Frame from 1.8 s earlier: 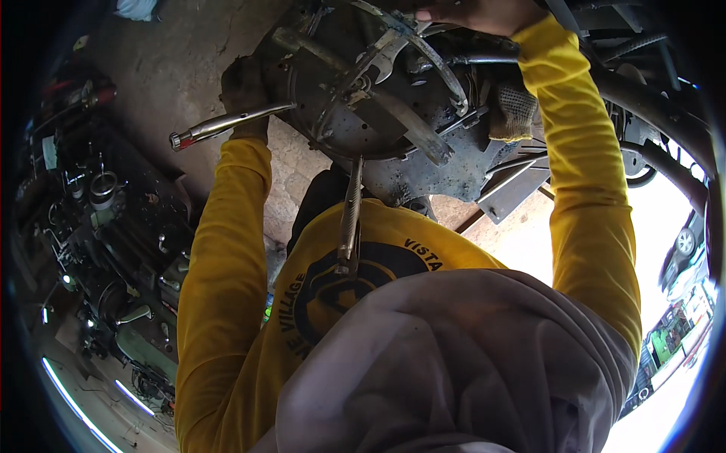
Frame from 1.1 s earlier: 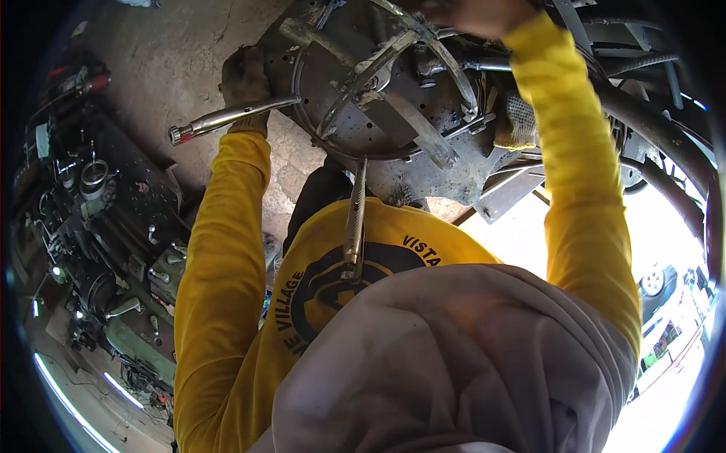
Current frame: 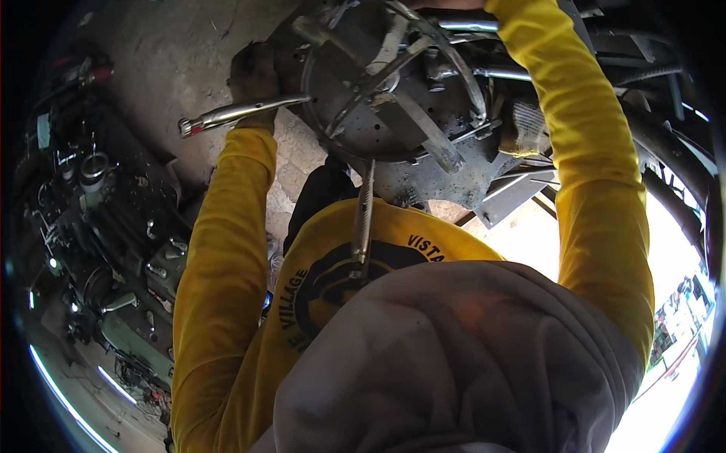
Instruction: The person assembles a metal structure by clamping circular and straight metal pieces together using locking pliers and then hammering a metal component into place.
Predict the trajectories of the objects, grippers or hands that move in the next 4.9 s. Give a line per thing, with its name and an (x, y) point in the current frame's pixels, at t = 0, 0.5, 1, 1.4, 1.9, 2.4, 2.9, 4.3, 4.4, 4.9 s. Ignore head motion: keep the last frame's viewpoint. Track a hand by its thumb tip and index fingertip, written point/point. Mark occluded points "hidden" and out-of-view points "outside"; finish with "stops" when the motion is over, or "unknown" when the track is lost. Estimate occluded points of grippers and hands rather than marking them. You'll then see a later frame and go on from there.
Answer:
silver open-end wrench: (395, 34) (469, 63) (403, 37) (432, 65) (450, 47) (400, 45) (454, 84) (506, 35) (515, 39) (574, 121)
left hand: (267, 46)/(265, 47) (271, 40)/(259, 43) (270, 40)/(259, 42) (269, 38)/(263, 41) (265, 39)/(263, 41) (262, 38)/(265, 40) (257, 40)/(263, 42) (276, 49)/(267, 49) (278, 61)/(266, 59) (333, 173)/(332, 124)
right hand: (407, 1)/outside (492, 52)/(505, 57) (422, 6)/outside (471, 56)/(483, 53) (479, 26)/(516, 36) outside (473, 79)/(489, 75) (520, 52)/(534, 40) (529, 63)/(542, 54) (562, 167)/(571, 163)

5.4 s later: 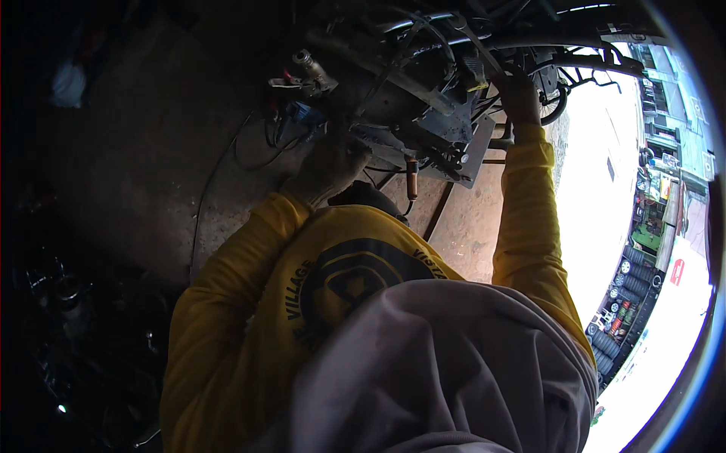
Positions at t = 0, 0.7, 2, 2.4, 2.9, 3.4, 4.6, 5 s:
metal-handled hammer: (463, 41) (451, 23) (387, 276) (323, 171) (329, 141) (318, 160) (300, 171) (314, 162)
left hand: (363, 152)/(346, 104) (282, 181)/(272, 162) (315, 47)/(308, 41) (309, 50)/(301, 46) (304, 52)/(294, 48) (303, 53)/(292, 50) unknown
right hand: (489, 71)/(499, 67) (433, 34)/(429, 15) (389, 279)/(374, 280) (326, 202)/(341, 205) (337, 174)/(353, 178) (333, 182)/(350, 181) (326, 183)/(345, 182) (324, 191)/(341, 188)

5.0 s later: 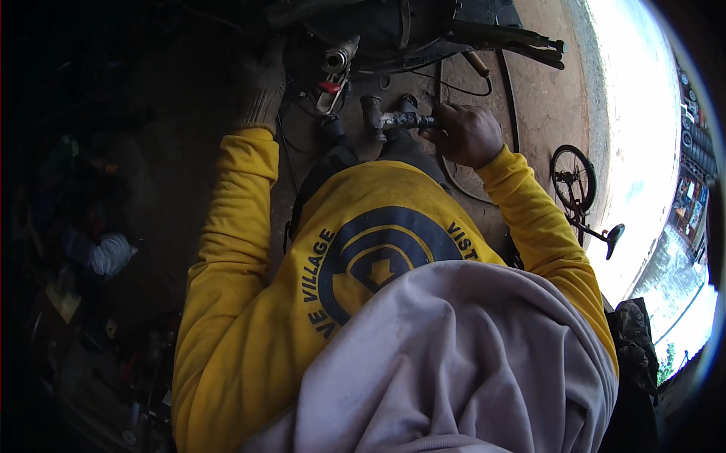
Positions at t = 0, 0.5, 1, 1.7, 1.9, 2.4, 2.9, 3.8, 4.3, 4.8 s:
metal-handled hammer: (399, 120) (401, 104) (422, 124) (434, 154) (440, 156) (424, 133) (393, 94) (354, 90) (352, 92) (341, 99)
left hand: (280, 35)/(260, 29) (281, 35)/(263, 31) (280, 79)/(259, 59) (359, 83)/(351, 59) (361, 79)/(355, 48) (358, 110)/(361, 75) (283, 131)/(295, 108) (298, 12)/outside (305, 9)/outside (304, 10)/outside
right hand: (424, 134)/(435, 119) (420, 123)/(436, 115) (424, 149)/(438, 152) (432, 178)/(438, 178) (436, 178)/(441, 179) (422, 163)/(422, 164) (380, 115)/(387, 126) (363, 123)/(380, 117) (360, 126)/(379, 120) (352, 128)/(372, 124)

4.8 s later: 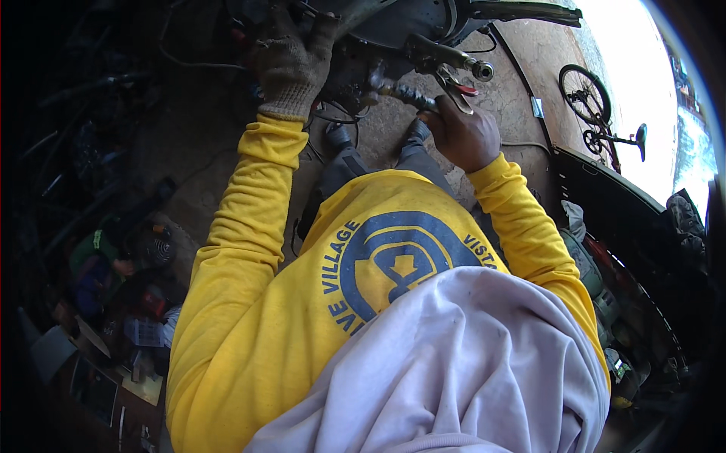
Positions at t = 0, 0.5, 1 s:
metal-handled hammer: (402, 93) (395, 101) (383, 107)

